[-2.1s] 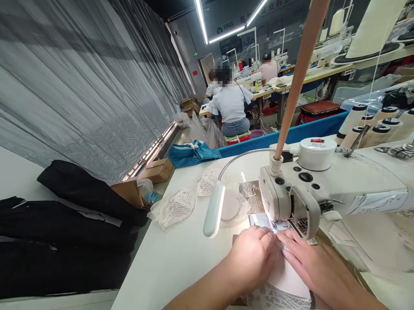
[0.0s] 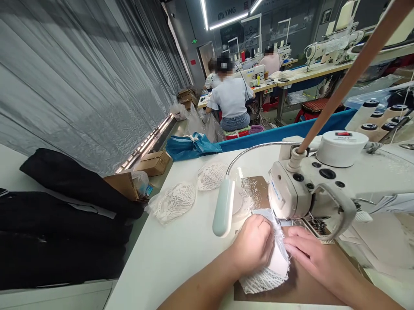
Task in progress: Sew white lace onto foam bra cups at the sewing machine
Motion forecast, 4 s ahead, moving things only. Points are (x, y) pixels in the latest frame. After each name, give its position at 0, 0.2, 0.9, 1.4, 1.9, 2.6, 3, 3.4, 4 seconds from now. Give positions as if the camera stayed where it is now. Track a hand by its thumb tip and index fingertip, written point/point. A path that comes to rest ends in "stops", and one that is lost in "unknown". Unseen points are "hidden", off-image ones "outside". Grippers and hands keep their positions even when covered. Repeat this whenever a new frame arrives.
foam bra cup with white lace: (270, 259) (271, 259) (268, 259) (269, 260) (270, 261) (268, 253) (266, 252) (265, 252) (268, 251)
left hand: (273, 236)/(273, 241) (272, 238)/(273, 242) (275, 241)/(273, 229) (276, 241)/(274, 227) (277, 243)/(279, 234) (274, 242)/(278, 232) (272, 244)/(277, 244) (273, 245)/(279, 242) (273, 246)/(283, 230)

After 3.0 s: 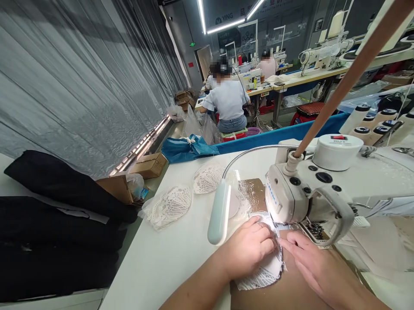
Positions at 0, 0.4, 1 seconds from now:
left hand: (270, 249)/(275, 249) (270, 250)/(277, 246) (271, 251)/(281, 234)
right hand: (297, 251)/(279, 245) (297, 250)/(277, 239) (299, 247)/(278, 231)

